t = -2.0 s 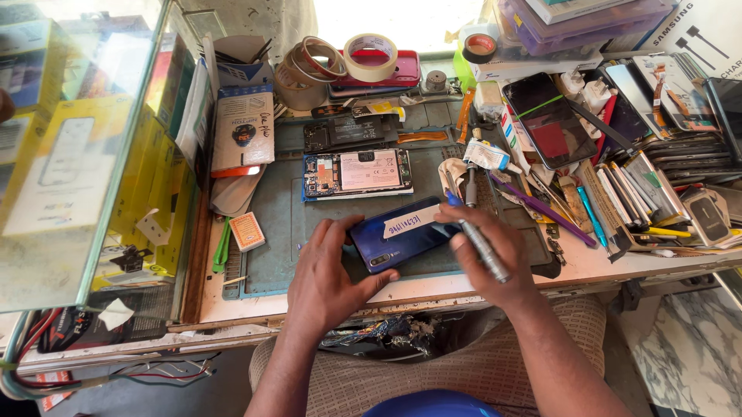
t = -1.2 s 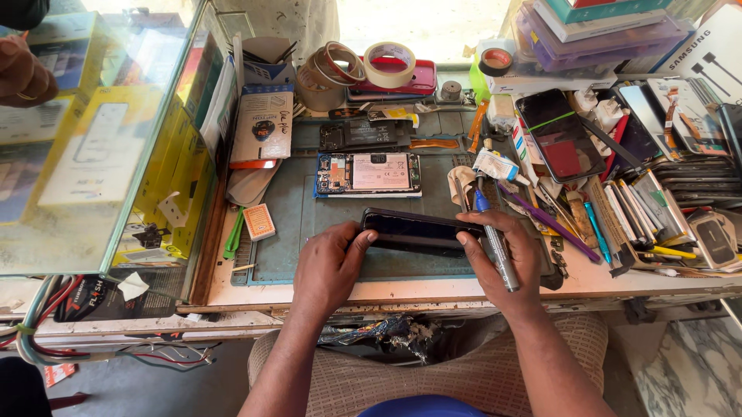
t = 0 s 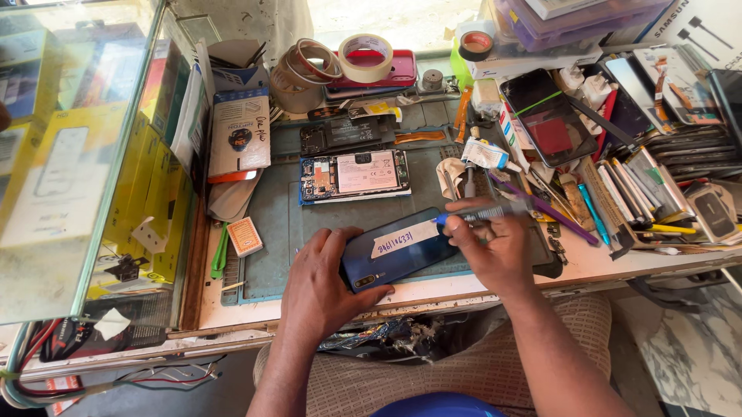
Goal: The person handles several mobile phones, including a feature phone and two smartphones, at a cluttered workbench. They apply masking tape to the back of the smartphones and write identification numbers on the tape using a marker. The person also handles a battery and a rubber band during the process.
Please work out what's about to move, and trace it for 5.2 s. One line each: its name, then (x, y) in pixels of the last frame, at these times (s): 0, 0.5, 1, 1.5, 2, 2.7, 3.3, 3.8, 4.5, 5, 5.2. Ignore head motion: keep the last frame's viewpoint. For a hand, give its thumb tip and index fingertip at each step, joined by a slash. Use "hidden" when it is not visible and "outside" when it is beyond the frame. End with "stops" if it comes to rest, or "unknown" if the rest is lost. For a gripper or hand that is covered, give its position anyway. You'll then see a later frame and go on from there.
dark blue smartphone with tape label: (398, 250) (392, 244) (390, 244) (392, 245) (393, 245) (393, 245) (398, 253) (397, 274) stops
black permanent marker: (485, 213) (473, 219) (475, 218) (479, 215) (480, 214) (482, 213) (475, 230) (456, 333) (437, 362) (265, 265) (213, 236)
blue marker cap: hidden hidden hidden hidden hidden hidden hidden (344, 275) (376, 307) (255, 225) (218, 198)
left hand: (387, 294)/(358, 233) (385, 293)/(357, 234) (386, 293)/(356, 234) (387, 292)/(358, 234) (387, 293)/(358, 235) (387, 292)/(358, 233) (392, 295)/(361, 233) (332, 268)/(353, 247) (373, 305)/(396, 289) (232, 191)/(224, 153) (310, 249)/(283, 205)
right hand: (453, 223)/(450, 209) (437, 227)/(441, 220) (437, 226)/(439, 220) (440, 221)/(444, 216) (443, 219)/(445, 215) (444, 218)/(446, 216) (442, 235)/(442, 224) (424, 333)/(430, 302) (397, 342)/(415, 327) (411, 285)/(417, 248) (418, 277)/(405, 226)

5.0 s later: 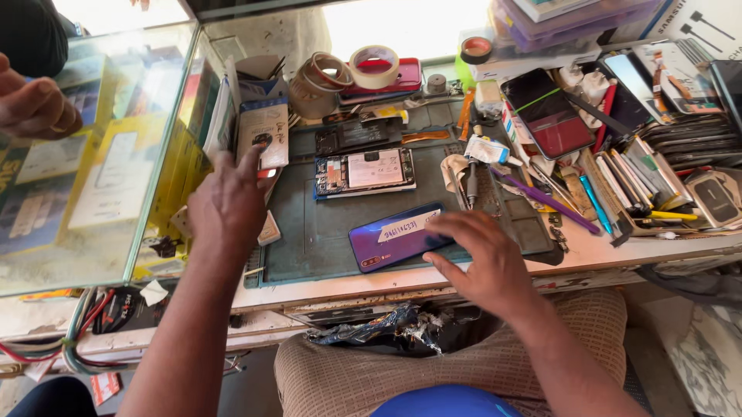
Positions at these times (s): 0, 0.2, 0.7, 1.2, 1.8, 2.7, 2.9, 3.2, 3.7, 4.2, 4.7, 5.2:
dark blue smartphone with tape label: (400, 237) (400, 237) (403, 228) (396, 232) (394, 239) (407, 233) (408, 234) (397, 238) (367, 244) (362, 247) (346, 267) (377, 250)
black permanent marker: (288, 244) (242, 221) stops
blue marker cap: (278, 208) (245, 188) stops
iridescent smartphone with green rubber band: (547, 114) (547, 114) (547, 114) (547, 114) (547, 114) (547, 114) (547, 114) (547, 114) (540, 107) (508, 164) (468, 221) (460, 216)
left hand: (260, 181)/(253, 147) (330, 231)/(305, 192) (392, 267)/(356, 200) (400, 244)/(389, 200) (386, 231)/(384, 206) (405, 234)/(398, 205) (405, 232)/(398, 205) (384, 225)/(391, 203) (332, 224)/(388, 219) (329, 224)/(374, 199) (338, 244)/(358, 222) (370, 256)/(383, 250)
right hand: (424, 263)/(428, 227) (431, 258)/(417, 209) (438, 268)/(410, 194) (434, 320)/(434, 265) (487, 202)/(541, 147) (435, 296)/(415, 244) (444, 302)/(422, 241) (517, 146)/(536, 116) (527, 149)/(560, 89) (496, 213)/(509, 139) (463, 257)/(452, 180) (481, 231)/(437, 209)

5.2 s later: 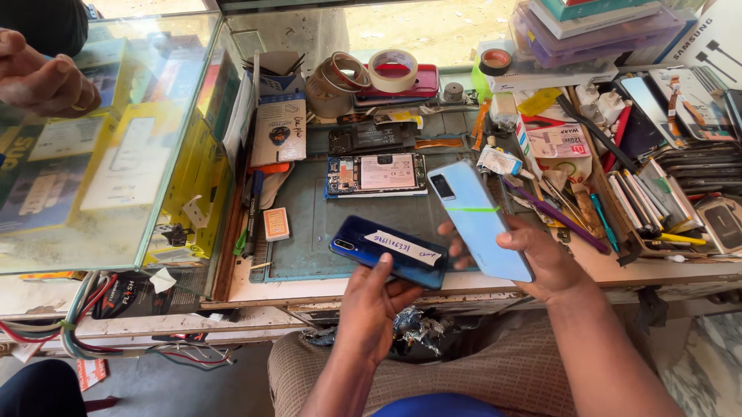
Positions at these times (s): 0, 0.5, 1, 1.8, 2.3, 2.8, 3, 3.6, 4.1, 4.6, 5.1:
dark blue smartphone with tape label: (390, 251) (402, 235) (383, 209) stops
black permanent marker: (252, 218) (252, 218) (252, 218) (295, 217) (440, 307) (447, 303) (450, 303) (436, 292) (454, 295) stops
blue marker cap: (257, 184) (257, 184) (257, 184) (312, 183) (436, 295) (433, 288) (440, 292) (427, 276) (423, 275) stops
iridescent smartphone with green rubber band: (479, 222) (435, 214) (419, 233) (435, 232) stops
left hand: (382, 257)/(395, 252) (420, 266)/(416, 243) (418, 289)/(415, 264) (310, 227)/(300, 220) (453, 307)/(458, 275) (434, 290)/(445, 279) (431, 285)/(445, 279) (425, 278)/(439, 272) (411, 269)/(423, 259) (405, 268)/(420, 259) (412, 269)/(418, 260)
right hand: (499, 239)/(453, 215) (442, 223)/(434, 186) (418, 241)/(405, 197) (429, 285)/(426, 257) (451, 319)/(431, 301) (427, 301)/(416, 289) (426, 297)/(414, 286) (433, 287)/(420, 290) (427, 300)/(431, 273) (432, 299)/(435, 290) (429, 295)/(428, 278)

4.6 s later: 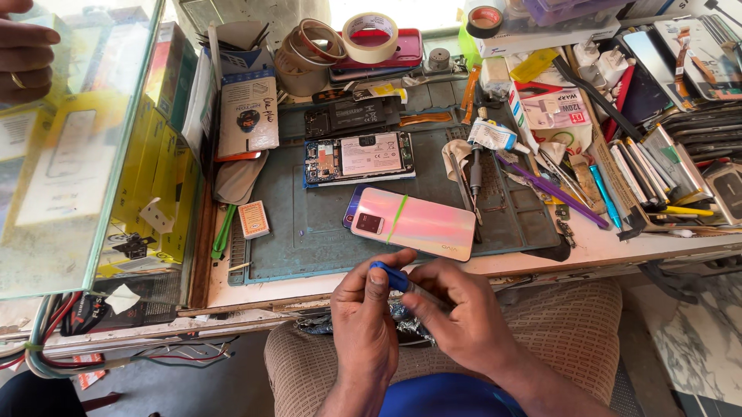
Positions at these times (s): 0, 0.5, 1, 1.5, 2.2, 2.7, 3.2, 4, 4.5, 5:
black permanent marker: (429, 297) (434, 293) (417, 294) (433, 295) (421, 293) (436, 300) (446, 293) (511, 227) (427, 165) (404, 172)
blue marker cap: (391, 276) (393, 275) (391, 276) (391, 275) (393, 278) (396, 279) (409, 280) hidden hidden hidden
left hand: (379, 270)/(396, 258) (387, 270)/(394, 257) (382, 270)/(392, 257) (393, 274)/(392, 256) (394, 276)/(394, 263) (396, 277)/(400, 263) (411, 277)/(415, 264) (365, 224)/(369, 211) (409, 257)/(354, 193) (405, 254)/(354, 197)
right hand: (410, 300)/(414, 288) (406, 296)/(406, 277) (416, 288)/(408, 298) (410, 309)/(415, 279) (417, 295)/(414, 298) (416, 303)/(405, 287) (421, 300)/(419, 279) (514, 231)/(512, 217) (400, 190)/(402, 183) (386, 197)/(389, 191)

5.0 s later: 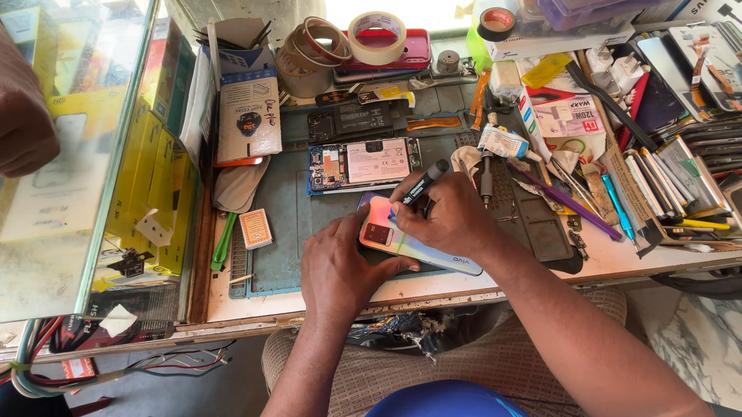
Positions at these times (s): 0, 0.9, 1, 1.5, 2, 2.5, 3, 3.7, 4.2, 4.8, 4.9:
black permanent marker: (421, 185) (429, 177) (424, 180) (428, 175) (430, 173) (430, 173) (451, 181) (457, 185) (456, 182) (456, 182) (462, 177)
right hand: (399, 209)/(401, 202) (400, 200)/(405, 198) (400, 201)/(406, 198) (403, 202)/(410, 200) (402, 195)/(409, 191) (403, 192)/(409, 192) (420, 206)/(424, 204) (425, 211)/(430, 209) (428, 207)/(432, 206) (429, 202)/(435, 202) (433, 203)/(440, 202)

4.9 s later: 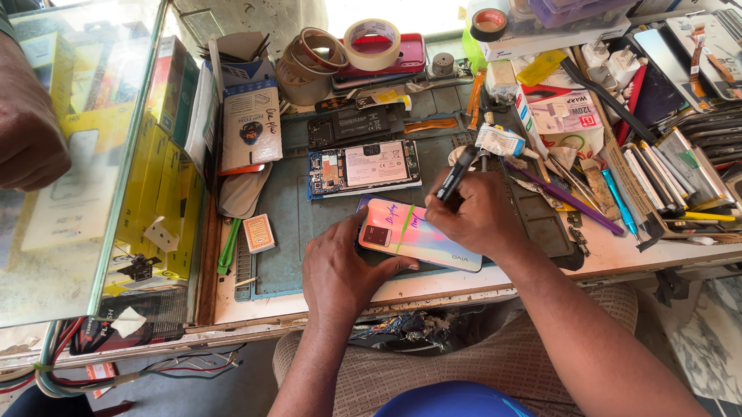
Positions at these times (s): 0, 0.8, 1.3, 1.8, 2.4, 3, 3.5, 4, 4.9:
black permanent marker: (454, 176) (456, 176) (457, 174) (458, 174) (491, 220) (441, 318) (230, 273) (226, 258) (221, 236)
blue marker cap: hidden hidden hidden hidden (329, 244) (383, 277) (174, 272) (204, 243) (243, 204)
iridescent smartphone with green rubber band: (420, 235) (419, 237) (419, 237) (419, 237) (417, 238) (417, 238) (417, 238) (430, 229) (334, 356)
left hand: (417, 268)/(359, 213) (417, 270)/(360, 213) (416, 270)/(359, 215) (417, 270)/(361, 214) (326, 235)/(328, 200) (363, 264)/(392, 259) (185, 265)/(171, 241) (272, 202)/(266, 167) (317, 366)/(350, 302)
right hand: (427, 202)/(434, 201) (425, 198)/(433, 199) (427, 195)/(435, 199) (428, 193)/(435, 196) (447, 233)/(452, 210) (405, 308)/(416, 289) (413, 284)/(425, 217) (436, 261)/(448, 202) (407, 337)/(401, 284)

